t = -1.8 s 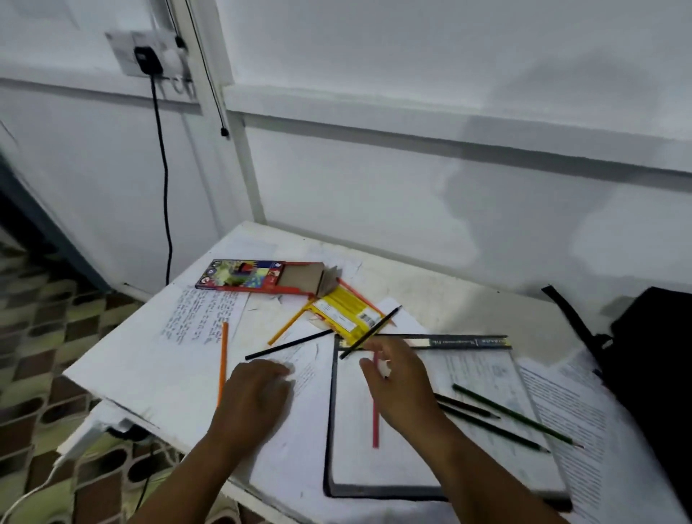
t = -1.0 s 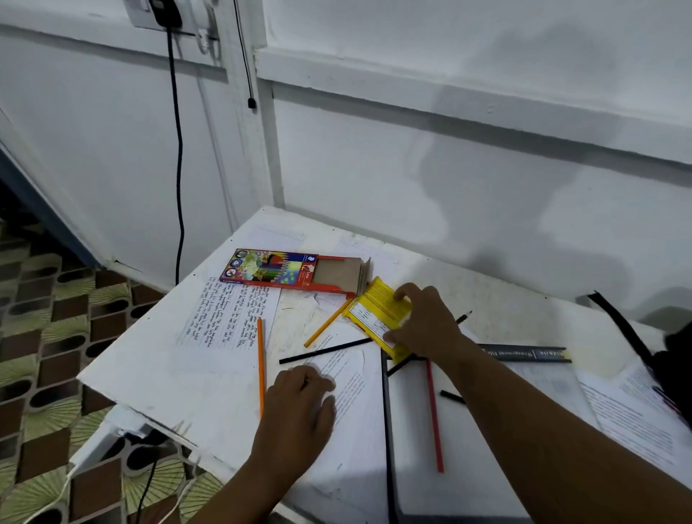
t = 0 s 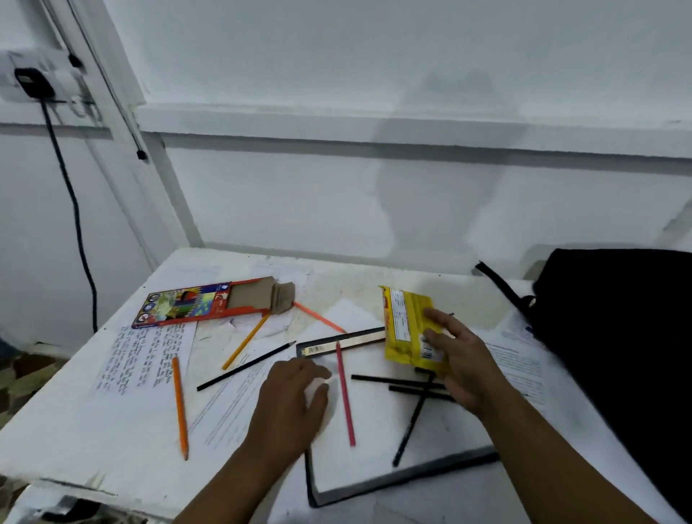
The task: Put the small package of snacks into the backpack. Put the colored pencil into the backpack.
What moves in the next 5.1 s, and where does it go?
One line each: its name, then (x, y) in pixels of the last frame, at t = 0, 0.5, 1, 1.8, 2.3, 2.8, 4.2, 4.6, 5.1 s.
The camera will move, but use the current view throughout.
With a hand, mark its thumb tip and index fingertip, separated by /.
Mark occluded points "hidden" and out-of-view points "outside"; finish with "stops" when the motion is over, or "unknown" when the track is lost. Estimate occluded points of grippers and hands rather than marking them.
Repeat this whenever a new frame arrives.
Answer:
yellow snack packet: (412, 330) outside outside outside hidden hidden hidden hidden hidden
colored pencil box: (208, 301) (208, 301) (208, 301) (208, 301) (208, 301) (208, 301) (208, 301) (238, 308) (238, 310)
left hand: (325, 385)/(332, 378) (600, 391)/(614, 380) outside outside outside outside (226, 336)/(229, 320) (190, 323)/(197, 288) (197, 317)/(208, 278)
right hand: (425, 334)/(420, 312) outside outside outside outside outside (293, 357)/(287, 339) (230, 329)/(233, 315) (224, 316)/(233, 301)

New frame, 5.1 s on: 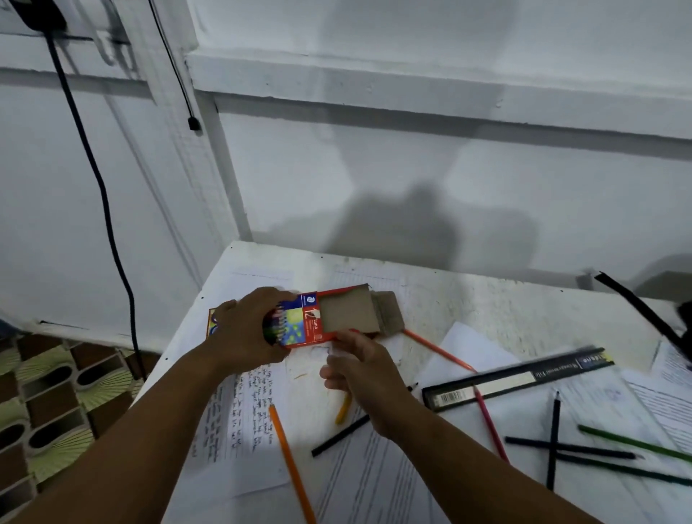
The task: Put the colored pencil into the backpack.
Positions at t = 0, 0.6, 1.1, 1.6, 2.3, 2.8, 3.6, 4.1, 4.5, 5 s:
colored pencil box: (303, 320) (404, 389) (478, 470) (543, 498) (542, 482) stops
red pencil: (490, 425) (500, 424) (509, 424) (586, 429) outside outside (653, 443) (587, 369) (559, 370) (557, 367)
dark brown pencil: (554, 441) (554, 441) (554, 441) (554, 441) (614, 470) (581, 484) (466, 362) (452, 346) (445, 364) (444, 360)
left hand: (289, 354)/(294, 299) (430, 393)/(404, 329) (478, 466)/(450, 407) (549, 483)/(495, 429) (650, 476)/(645, 455) (628, 464)/(625, 474) (527, 407)/(511, 357) (499, 386)/(486, 341) (491, 400)/(479, 384) (493, 405)/(481, 386)
right hand: (330, 356)/(333, 332) (441, 372)/(450, 336) (518, 461)/(510, 451) (612, 472)/(589, 445) outside outside (634, 462)/(656, 425) (570, 386)/(592, 348) (551, 384)/(560, 349) (549, 383)/(561, 346)

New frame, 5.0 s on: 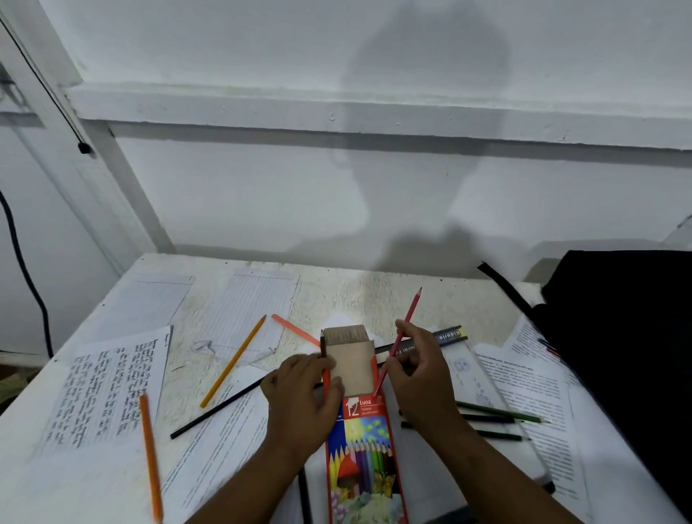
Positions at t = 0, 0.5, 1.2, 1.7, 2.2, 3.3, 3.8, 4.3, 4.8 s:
red pencil: (397, 342) (376, 335) hidden hidden hidden hidden hidden hidden hidden
black pencil: (487, 418) (487, 418) (487, 418) (487, 418) (487, 418) (461, 376) (363, 323) (325, 341) (321, 333)
dark green pencil: (492, 434) (492, 434) (492, 434) (492, 434) (492, 434) (471, 449) (493, 446) (424, 358) (366, 329)
left hand: (336, 380)/(333, 365) (341, 381)/(335, 356) (341, 380)/(333, 354) (341, 381)/(335, 357) (355, 368)/(357, 353) (417, 397)/(425, 395) (354, 372)/(369, 366) (344, 389)/(341, 376) (342, 385)/(339, 373)
right hand: (391, 358)/(397, 323) (370, 353)/(369, 323) (372, 389)/(368, 375) (369, 395)/(369, 372) (436, 409)/(430, 395) (487, 459)/(485, 426) (493, 431)/(500, 431) (407, 373)/(424, 338) (361, 363)/(364, 324)

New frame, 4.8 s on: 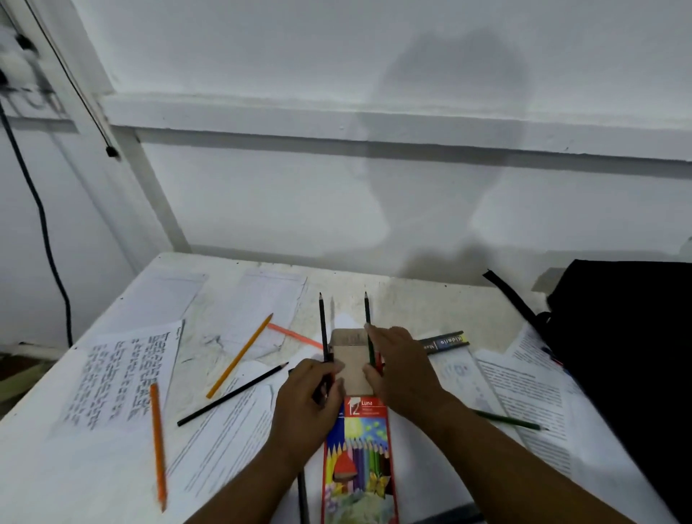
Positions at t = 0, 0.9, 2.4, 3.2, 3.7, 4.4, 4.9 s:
black pencil: (323, 330) (319, 334) (334, 358) hidden hidden hidden hidden
dark green pencil: (369, 330) (374, 362) (375, 364) (371, 373) stops
black pencil: (232, 393) (232, 393) (232, 393) (252, 378) (247, 386) (263, 344) (329, 336)
green pencil: (506, 419) (506, 419) (506, 419) (506, 419) (506, 419) (464, 382) (440, 355)
left hand: (342, 382)/(341, 371) (329, 373)/(338, 360) (346, 393)/(346, 389) (252, 381)/(269, 371) (286, 345)/(298, 341) (320, 357)/(319, 333) (347, 366)/(347, 319)
right hand: (362, 362)/(367, 324) (373, 397)/(371, 384) (374, 398)/(374, 388) (374, 398)/(376, 387) (419, 386)/(433, 372) (428, 406)/(452, 390) (420, 377)/(422, 366)

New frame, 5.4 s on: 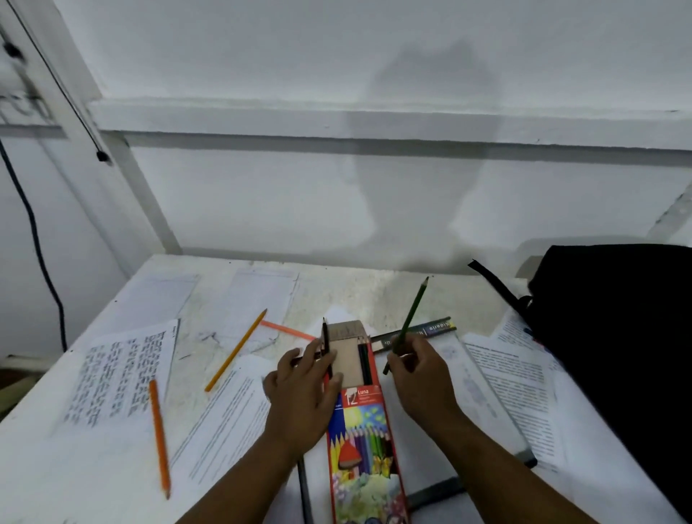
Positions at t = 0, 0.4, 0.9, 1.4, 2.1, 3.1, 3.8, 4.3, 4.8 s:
green pencil: (407, 324) (365, 323) (363, 333) (356, 343) (356, 351) hidden hidden hidden hidden
yellow pencil: (236, 350) (236, 350) (236, 350) (236, 350) (236, 350) (237, 336) (219, 322) (220, 319) (301, 332)
salmon pink pencil: (289, 331) (289, 331) (289, 331) (289, 331) (289, 331) (276, 331) (261, 313) (361, 314) (356, 331)
left hand: (339, 374)/(334, 351) (344, 380)/(336, 375) (346, 383)/(339, 378) (344, 382)/(332, 363) (343, 382)/(333, 362) (222, 357)/(226, 369) (212, 350)/(218, 352) (225, 340)/(228, 340) (313, 360)/(307, 347)
right hand: (389, 353)/(391, 344) (360, 357)/(367, 317) (358, 372)/(358, 348) (357, 380)/(356, 375) (359, 382)/(356, 372) (303, 355)/(301, 347) (284, 303)/(272, 300) (353, 326)/(354, 295) (348, 362)/(353, 325)

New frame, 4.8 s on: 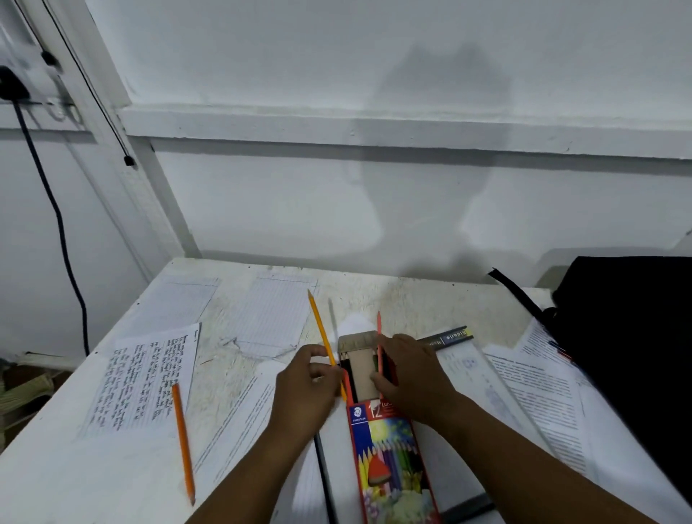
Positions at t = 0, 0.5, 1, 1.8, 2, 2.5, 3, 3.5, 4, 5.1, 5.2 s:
yellow pencil: (325, 340) (347, 341) (355, 339) (359, 357) (360, 362) (359, 376) (359, 376) (359, 376) (359, 376) hidden hidden
salmon pink pencil: (379, 340) (377, 356) (379, 364) stops
orange pencil: (184, 443) (184, 443) (184, 443) (184, 443) (184, 443) (184, 443) (182, 415) (257, 390) (325, 361) (361, 354) (361, 357)
left hand: (337, 369)/(331, 356) (357, 356)/(349, 350) (371, 369)/(364, 353) (371, 382)/(367, 377) (371, 385)/(365, 376) (370, 409)/(368, 397) (203, 459)/(202, 443) (227, 433)/(245, 405) (327, 369)/(336, 354) (370, 365)/(358, 340) (369, 368)/(362, 343)
right hand: (371, 371)/(376, 334) (382, 393)/(375, 361) (387, 398)/(384, 388) (387, 397)/(382, 379) (387, 398)/(381, 381) (389, 398)/(382, 381) (389, 400)/(381, 383) (389, 400)/(381, 382) (384, 398)/(380, 377) (389, 392)/(382, 377) (389, 393)/(382, 378)

